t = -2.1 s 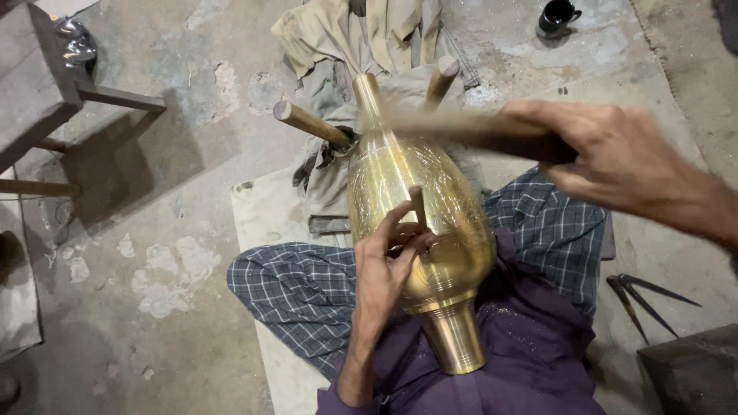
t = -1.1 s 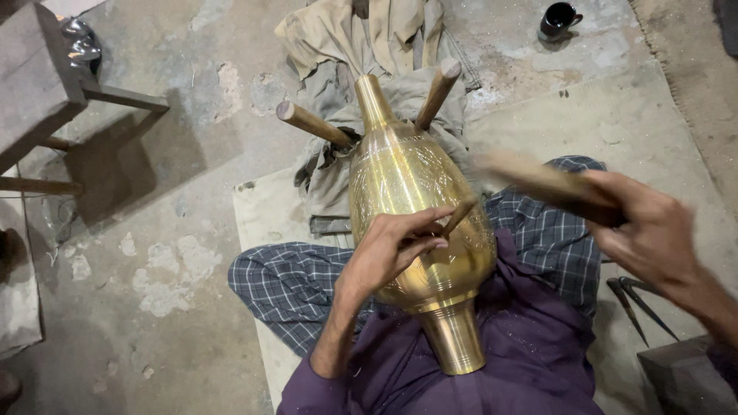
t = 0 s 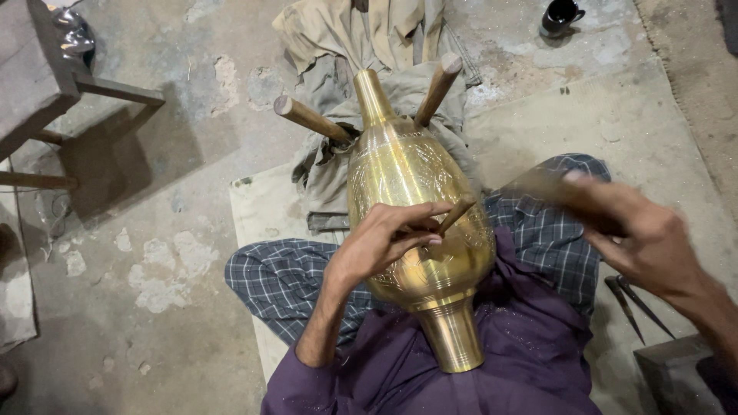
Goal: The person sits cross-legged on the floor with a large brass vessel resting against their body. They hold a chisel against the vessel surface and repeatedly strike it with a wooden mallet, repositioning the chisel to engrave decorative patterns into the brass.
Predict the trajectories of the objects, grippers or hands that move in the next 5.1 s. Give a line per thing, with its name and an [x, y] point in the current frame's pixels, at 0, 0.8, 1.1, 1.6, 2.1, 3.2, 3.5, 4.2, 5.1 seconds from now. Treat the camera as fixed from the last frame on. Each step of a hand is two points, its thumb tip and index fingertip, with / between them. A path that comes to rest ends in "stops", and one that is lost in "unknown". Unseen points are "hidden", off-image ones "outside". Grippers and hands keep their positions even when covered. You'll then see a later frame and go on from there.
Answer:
wooden mallet stick: [582, 205] [567, 194] [580, 173] [571, 175] [574, 175] [488, 133] [502, 153] [479, 154] [492, 151]
small chisel: [451, 219] [453, 214] [449, 215] [443, 213] [435, 215] [399, 230] [401, 231] [391, 238] [393, 242]
left hand: [437, 241]/[453, 203] [441, 240]/[451, 198] [438, 242]/[447, 198] [434, 242]/[439, 199] [430, 242]/[431, 199] [416, 239]/[389, 214] [415, 242]/[391, 217] [411, 244]/[390, 230] [415, 245]/[387, 233]
right hand: [579, 224]/[584, 177] [586, 216]/[578, 174] [590, 208]/[584, 164] [593, 205]/[580, 157] [598, 198]/[584, 148] [545, 147]/[490, 106] [523, 150]/[471, 140] [485, 141]/[426, 126] [487, 154]/[430, 140]

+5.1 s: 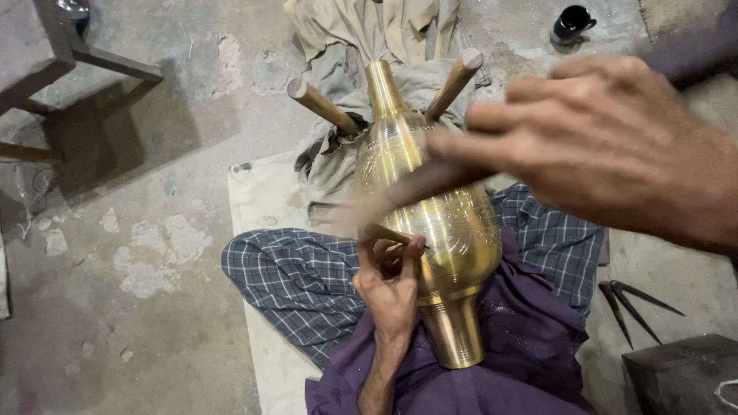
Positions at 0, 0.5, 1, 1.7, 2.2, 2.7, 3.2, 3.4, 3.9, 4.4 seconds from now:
wooden mallet stick: [507, 150] [501, 150] [521, 139] [615, 211] [559, 219] [599, 182] [596, 187] [580, 194] stops
small chisel: [395, 236] [396, 231] [417, 214] [472, 229] [441, 208] [448, 214] [455, 217] [455, 217] [450, 216] [445, 218]
left hand: [418, 240]/[391, 226] [416, 238]/[391, 220] [426, 234]/[412, 204] [445, 249]/[468, 217] [436, 237]/[440, 196] [436, 243]/[444, 201] [441, 245]/[452, 203] [443, 245]/[450, 203] [438, 245]/[443, 202] [435, 246]/[439, 206]
right hand: [502, 152]/[446, 134] [513, 139]/[469, 122] [557, 149]/[516, 111] [594, 221]/[602, 203] [583, 254]/[573, 203] [608, 230]/[611, 171] [602, 227]/[599, 168] [605, 224]/[596, 170] [600, 215]/[585, 162] [611, 209]/[589, 157]

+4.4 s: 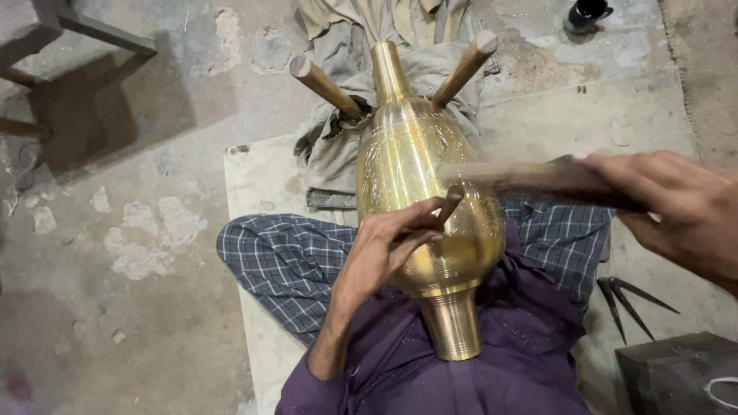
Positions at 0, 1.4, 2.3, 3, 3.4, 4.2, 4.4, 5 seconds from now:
wooden mallet stick: [582, 184] [505, 137] [488, 141] [523, 147] [520, 129] [632, 226] [594, 211] [551, 224]
small chisel: [447, 209] [398, 229] [392, 231] [404, 221] [419, 212] [466, 226] [422, 196] [459, 189]
left hand: [435, 237]/[442, 196] [413, 239]/[389, 214] [416, 236]/[393, 225] [416, 234]/[396, 209] [426, 233]/[415, 202] [437, 245]/[460, 215] [421, 217]/[429, 185] [448, 221]/[458, 178]
right hand: [616, 205]/[597, 151] [520, 124]/[459, 115] [523, 138]/[460, 107] [529, 136]/[480, 124] [565, 161]/[537, 126] [594, 233]/[599, 206] [600, 244]/[609, 200] [558, 264]/[568, 224]

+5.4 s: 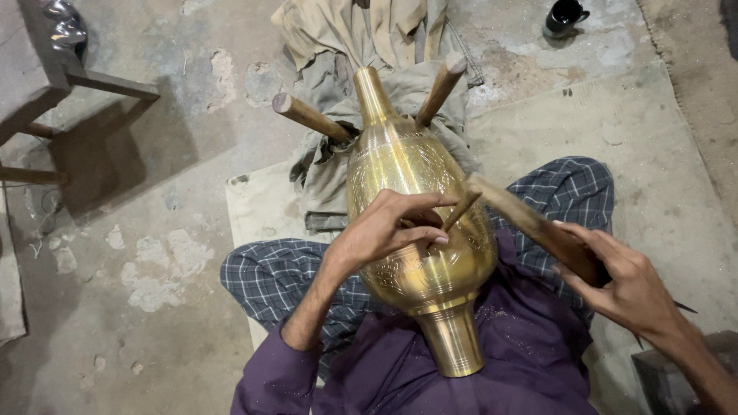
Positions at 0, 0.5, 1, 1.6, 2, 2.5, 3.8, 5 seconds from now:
wooden mallet stick: [548, 236] [548, 241] [572, 230] [603, 219] [574, 221] [593, 214] [601, 216] [583, 227]
left hand: [443, 240]/[459, 197] [445, 246]/[466, 210] [446, 244]/[472, 210] [448, 244]/[465, 208] [449, 243]/[462, 204] [442, 244]/[456, 202] [444, 249]/[466, 212] [442, 247]/[458, 207]
right hand: [558, 275]/[561, 223] [562, 274]/[559, 218] [593, 259]/[596, 211] [596, 248]/[601, 199] [594, 247]/[596, 196] [610, 247]/[613, 189] [621, 246]/[617, 191] [600, 251]/[582, 201]

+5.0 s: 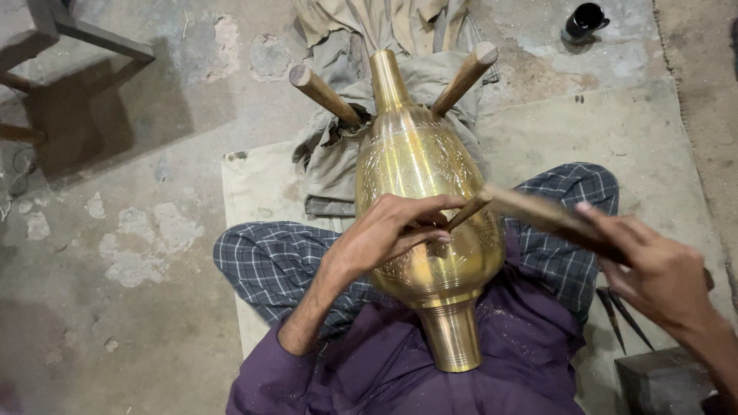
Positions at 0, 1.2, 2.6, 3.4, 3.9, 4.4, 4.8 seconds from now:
wooden mallet stick: [579, 233] [505, 88] [520, 101] [561, 200] [614, 227] [640, 249] [589, 257]
small chisel: [464, 214] [406, 202] [409, 203] [457, 217] [474, 229] [480, 237] [479, 244]
left hand: [446, 241]/[466, 202] [419, 222]/[396, 190] [419, 224]/[400, 191] [441, 243]/[457, 203] [447, 251]/[478, 214] [446, 246]/[481, 222] [444, 230]/[472, 231]
right hand: [593, 257]/[582, 207] [564, 129]/[510, 81] [565, 127]/[508, 88] [581, 243]/[580, 204] [585, 260]/[595, 225] [602, 267]/[615, 239] [600, 281]/[613, 254]

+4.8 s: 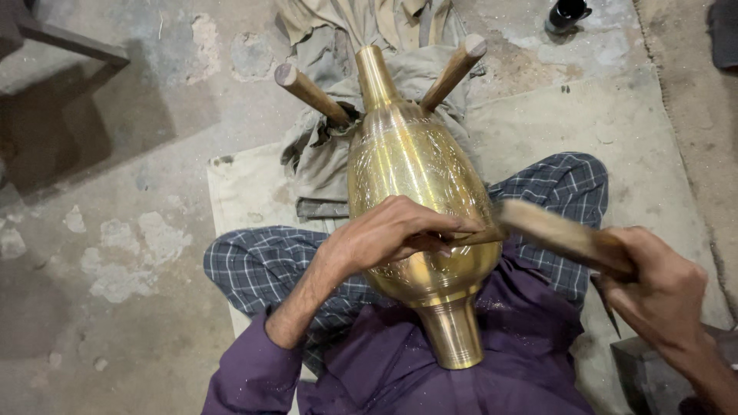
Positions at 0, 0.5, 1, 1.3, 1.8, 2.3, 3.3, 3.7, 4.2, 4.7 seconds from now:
wooden mallet stick: [582, 246] [580, 247] [645, 273] [634, 271] [593, 279] [608, 233] [618, 176] [570, 162] [531, 137] [508, 114]
small chisel: [475, 239] [480, 244] [475, 251] [476, 249] [478, 263] [451, 205] [452, 210] [433, 202] [400, 208] [389, 217]
left hand: [440, 227]/[468, 226] [443, 226]/[469, 235] [435, 230]/[467, 240] [438, 232]/[471, 241] [442, 250]/[475, 248] [436, 238]/[451, 192] [434, 238]/[448, 197] [430, 230]/[428, 190] [414, 228]/[390, 198] [408, 228]/[378, 202]
right hand: [593, 269]/[605, 241] [600, 274]/[607, 246] [602, 272]/[623, 251] [616, 277]/[633, 257] [602, 288]/[617, 264] [610, 272]/[623, 232] [619, 216]/[611, 155] [606, 180]/[575, 140] [558, 139]/[510, 114] [536, 126]/[481, 83]

